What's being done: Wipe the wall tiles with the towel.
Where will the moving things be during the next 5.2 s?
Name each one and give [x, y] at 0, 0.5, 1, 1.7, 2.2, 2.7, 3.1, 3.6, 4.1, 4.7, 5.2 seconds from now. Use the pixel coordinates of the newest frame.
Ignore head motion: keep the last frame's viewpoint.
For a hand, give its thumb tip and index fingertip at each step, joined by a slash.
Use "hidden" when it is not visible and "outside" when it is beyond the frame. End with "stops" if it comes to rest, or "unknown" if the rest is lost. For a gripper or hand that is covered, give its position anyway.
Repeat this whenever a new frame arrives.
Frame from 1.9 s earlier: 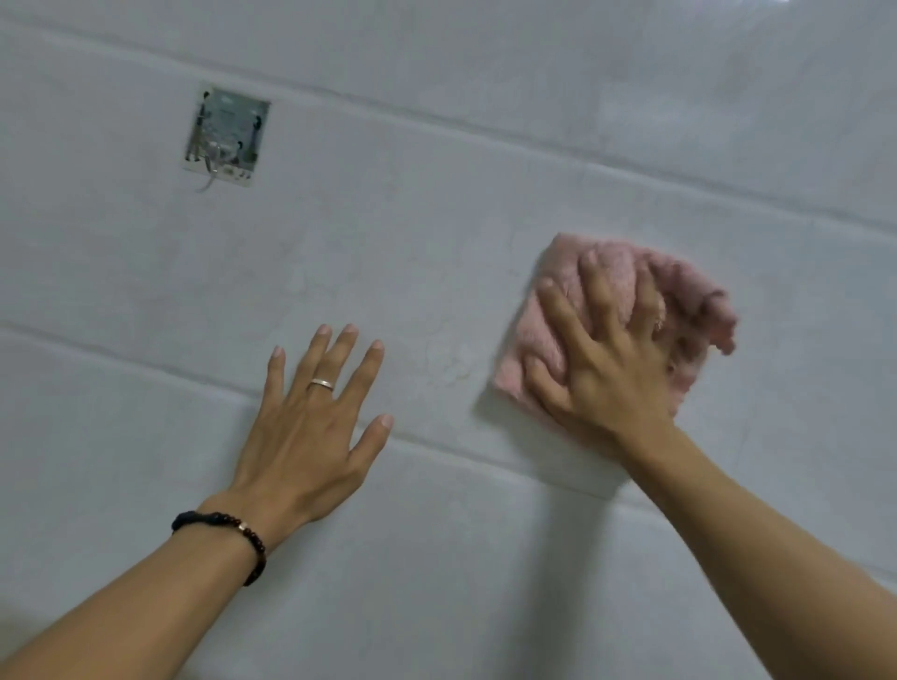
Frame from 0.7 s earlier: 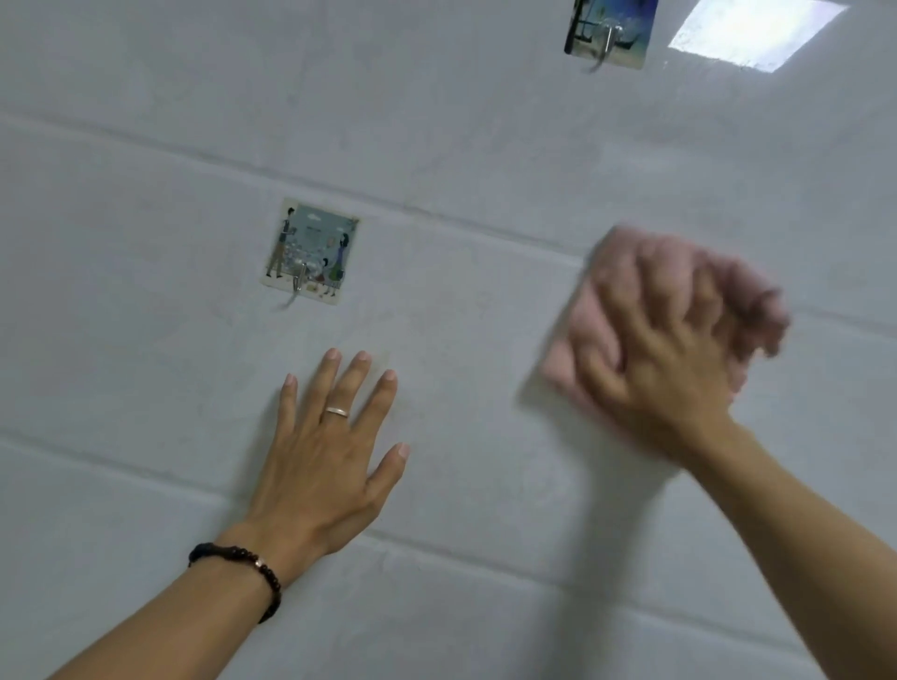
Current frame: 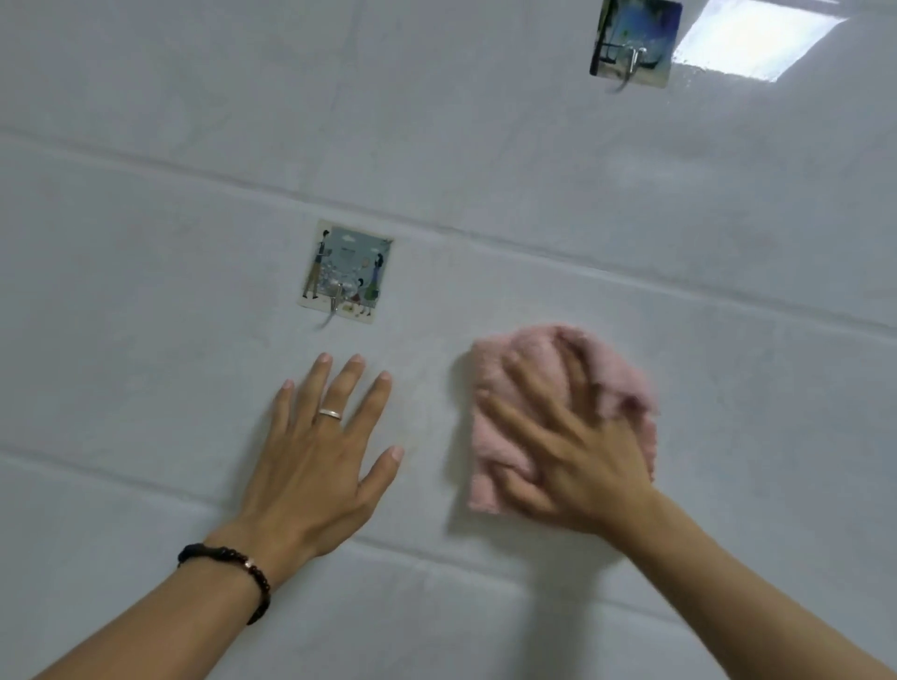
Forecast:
pink towel: [561, 421] [593, 395] [569, 473] [458, 377] [444, 288] [406, 456] [374, 466] [326, 443] [321, 394] [251, 394] [287, 246]
left hand: [394, 441]/[381, 374] [373, 452]/[375, 375] [333, 511]/[338, 426] [285, 441]/[293, 379] [278, 418]/[280, 356] [246, 474]/[251, 402] [218, 464]/[226, 391] [167, 409]/[185, 342] [188, 397]/[205, 333] [113, 379]/[133, 309] [91, 367]/[118, 306]
right hand: [498, 447]/[492, 377] [524, 408]/[532, 336] [490, 455]/[527, 394] [397, 391]/[411, 316] [370, 300]/[394, 222] [341, 479]/[345, 405] [309, 490]/[315, 416] [277, 456]/[278, 390] [256, 401]/[285, 337] [194, 414]/[192, 346] [227, 251]/[262, 188]

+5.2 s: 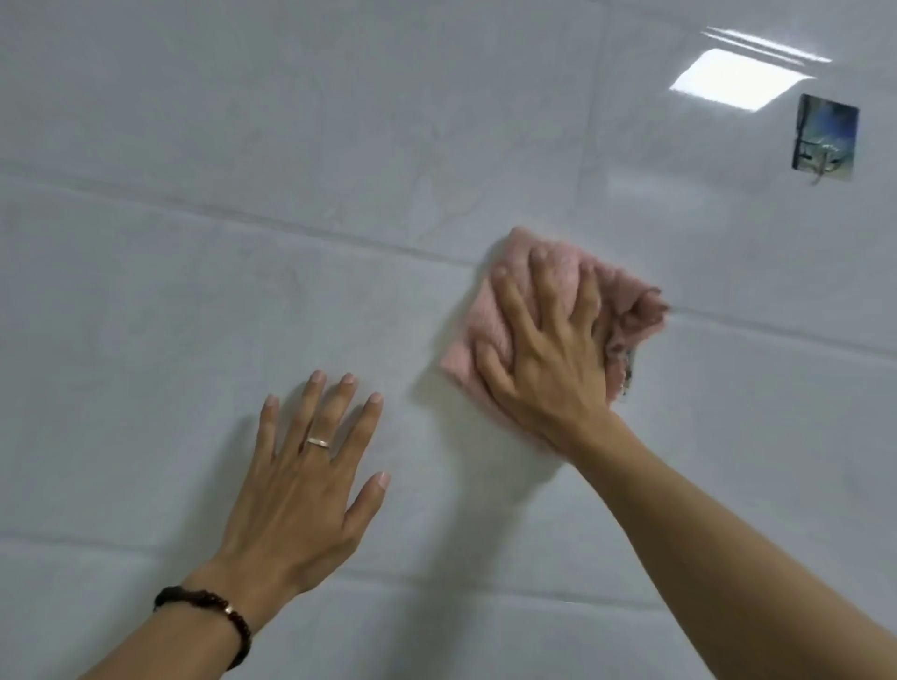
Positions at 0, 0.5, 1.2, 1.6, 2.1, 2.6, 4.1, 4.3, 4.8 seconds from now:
pink towel: [548, 334] [534, 350] [448, 479] [431, 435] [409, 359] [374, 329] [274, 331] [200, 261] [250, 393]
left hand: [378, 473]/[370, 400] [336, 493]/[322, 419] [292, 544]/[281, 465] [265, 488]/[243, 409] [250, 480]/[242, 407] [150, 509]/[134, 432] [45, 468]/[30, 382] [32, 464]/[39, 377] [44, 468]/[40, 382]
right hand: [482, 339]/[504, 272] [462, 363]/[477, 296] [386, 515]/[373, 440] [372, 462]/[360, 387] [345, 385]/[338, 310] [291, 351]/[312, 278] [207, 372]/[200, 294] [128, 288]/[130, 218] [182, 443]/[157, 369]

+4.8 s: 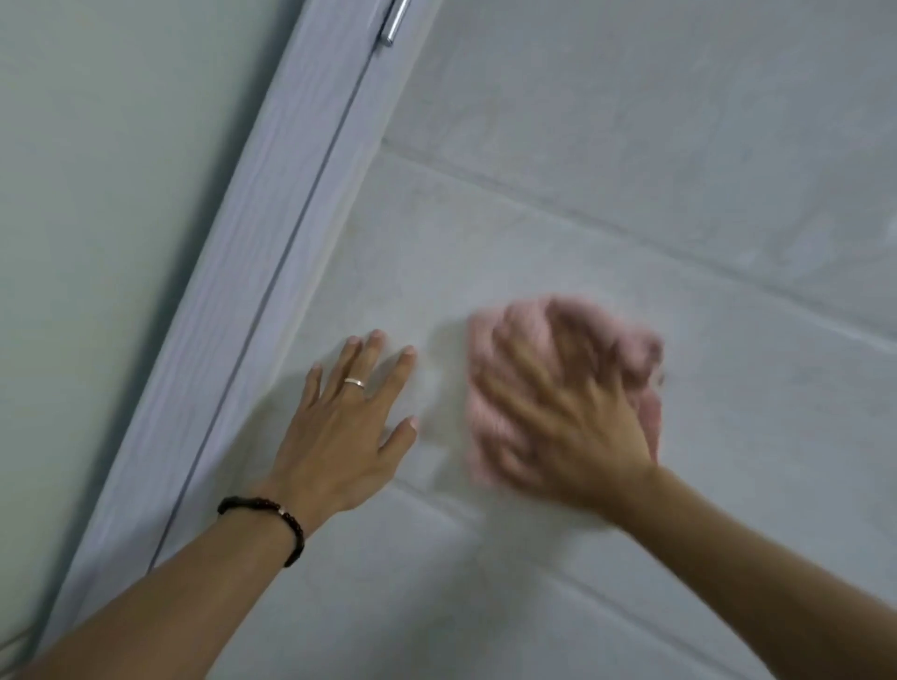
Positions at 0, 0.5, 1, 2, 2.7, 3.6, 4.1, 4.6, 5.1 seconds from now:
pink towel: [563, 397] [535, 473] [483, 362] [492, 380] [498, 298] [431, 251] [423, 289] [409, 376] [463, 472]
left hand: [412, 417]/[406, 341] [390, 477]/[385, 398] [355, 465]/[339, 383] [364, 438]/[365, 355] [308, 321]/[318, 233] [279, 297]/[292, 189] [234, 354]/[236, 245] [253, 410]/[243, 293] [234, 491]/[212, 381]
right hand: [492, 424]/[486, 351] [464, 506]/[459, 429] [410, 398]/[426, 319] [421, 418]/[429, 334] [415, 311]/[438, 250] [373, 270]/[385, 212] [356, 310]/[367, 253] [332, 417]/[337, 348] [412, 509]/[394, 444]

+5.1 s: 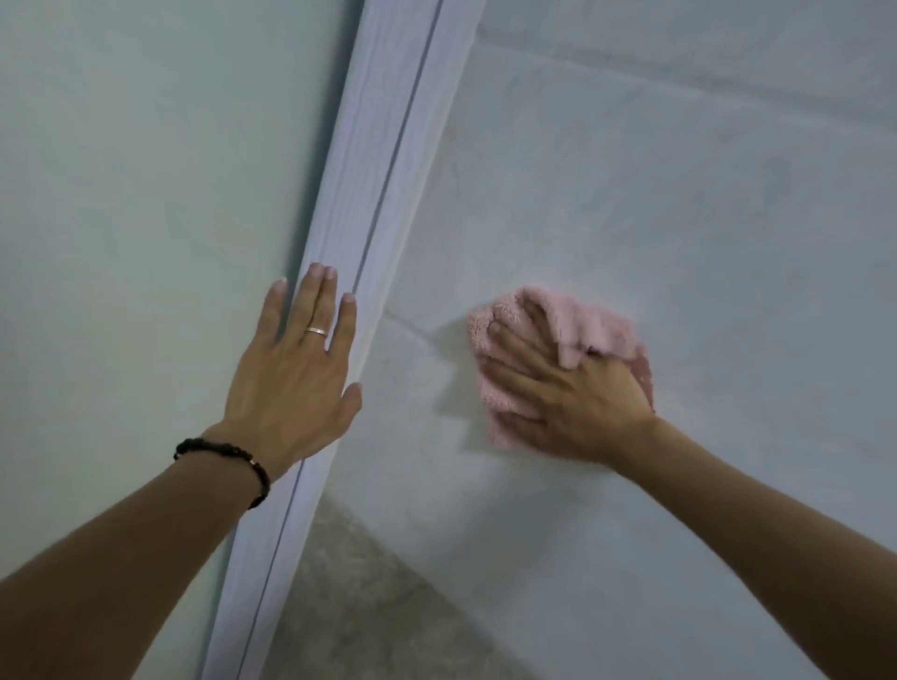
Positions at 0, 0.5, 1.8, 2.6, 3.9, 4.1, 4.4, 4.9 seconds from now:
pink towel: [558, 372] [667, 359] [823, 618] [633, 580] [514, 467] [460, 443] [438, 389] [395, 422]
left hand: [364, 372]/[341, 281] [475, 406]/[476, 334] [595, 556]/[597, 455] [489, 541]/[499, 452] [376, 527]/[361, 462] [368, 526]/[365, 449] [374, 518]/[367, 447] [365, 537]/[351, 480]
right hand: [509, 401]/[493, 344] [601, 357]/[613, 297] [725, 559]/[811, 519] [570, 548]/[610, 491] [450, 440]/[482, 387] [397, 435]/[422, 376] [378, 380]/[397, 330] [344, 428]/[356, 374]

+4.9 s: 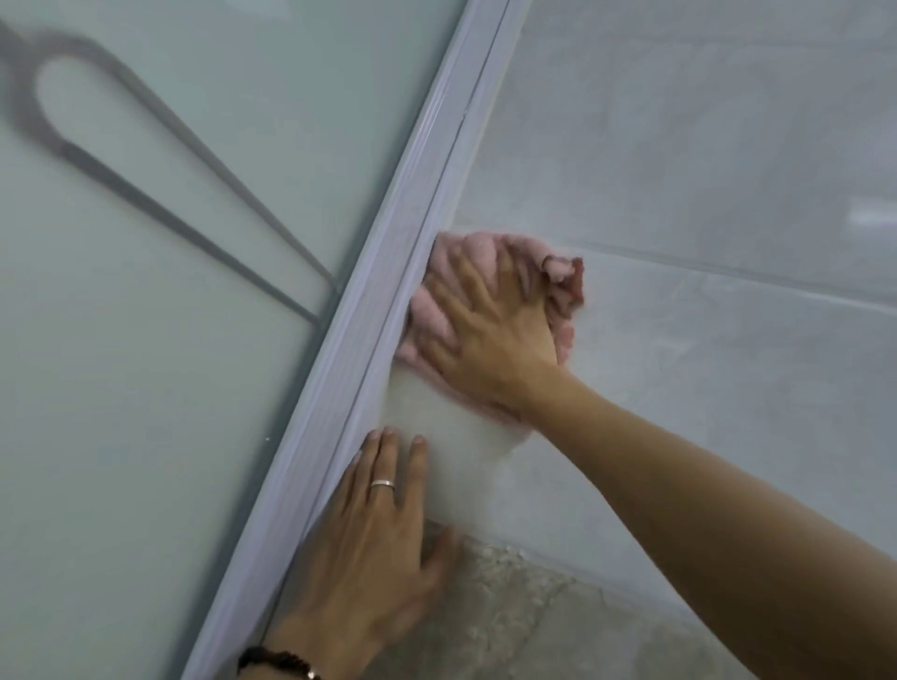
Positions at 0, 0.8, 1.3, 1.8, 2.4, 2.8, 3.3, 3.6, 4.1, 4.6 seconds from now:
pink towel: [491, 320] [566, 385] [773, 391] [889, 518] outside outside [682, 555] [609, 508] [477, 442] [563, 515]
left hand: [447, 529]/[403, 461] [461, 540]/[422, 470] [593, 545]/[554, 425] [753, 629]/[694, 483] outside/[686, 549] outside/[680, 569] [544, 678]/[512, 552] [494, 650]/[451, 515] outside/[375, 578] [476, 626]/[444, 521]
right hand: [421, 338]/[434, 270] [506, 407]/[506, 336] [678, 379]/[694, 317] [760, 501]/[785, 419] outside [862, 558]/[895, 483] [594, 568]/[611, 481] [521, 529]/[542, 446] [413, 463]/[437, 399] [485, 541]/[489, 461]

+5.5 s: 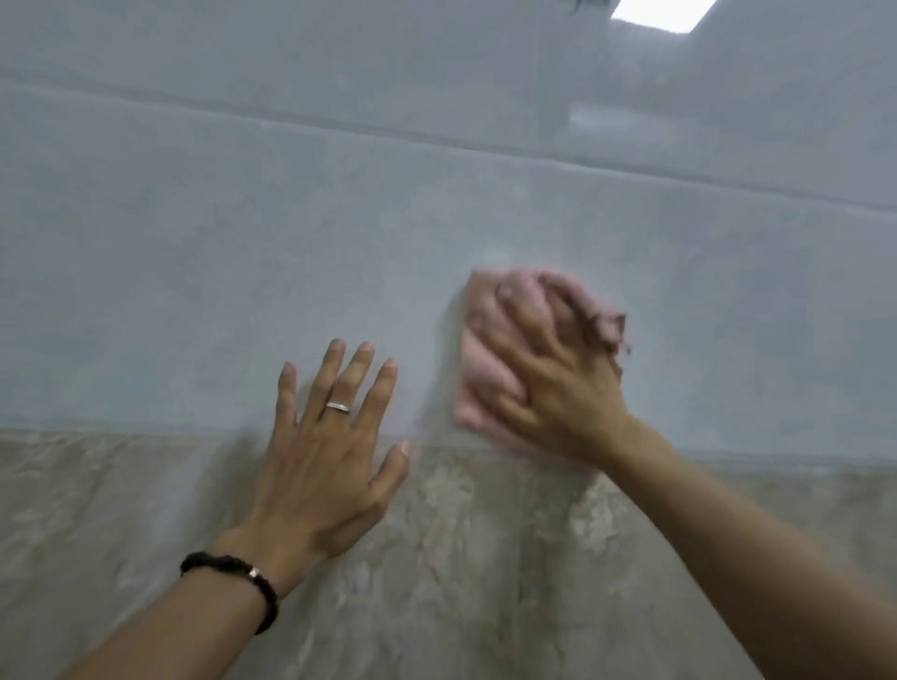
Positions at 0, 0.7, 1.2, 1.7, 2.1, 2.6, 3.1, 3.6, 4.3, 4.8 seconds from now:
pink towel: [538, 365] [614, 208] [646, 213] [666, 251] [658, 275] [644, 302] [635, 380] [707, 361] [738, 296] [797, 237]
left hand: [403, 444]/[389, 368] [513, 337]/[486, 274] [554, 346]/[509, 279] [550, 347]/[512, 277] [538, 352]/[513, 273] [499, 380]/[486, 321] [515, 384]/[493, 317] [620, 393]/[590, 330] [686, 323]/[640, 262] [732, 306]/[687, 244]
right hand: [481, 379]/[479, 315] [563, 214]/[559, 152] [576, 205]/[595, 147] [619, 265]/[614, 204] [605, 288]/[603, 230] [571, 301]/[599, 242] [569, 396]/[585, 327] [649, 370]/[654, 309] [695, 315]/[684, 253] [740, 241]/[746, 182]

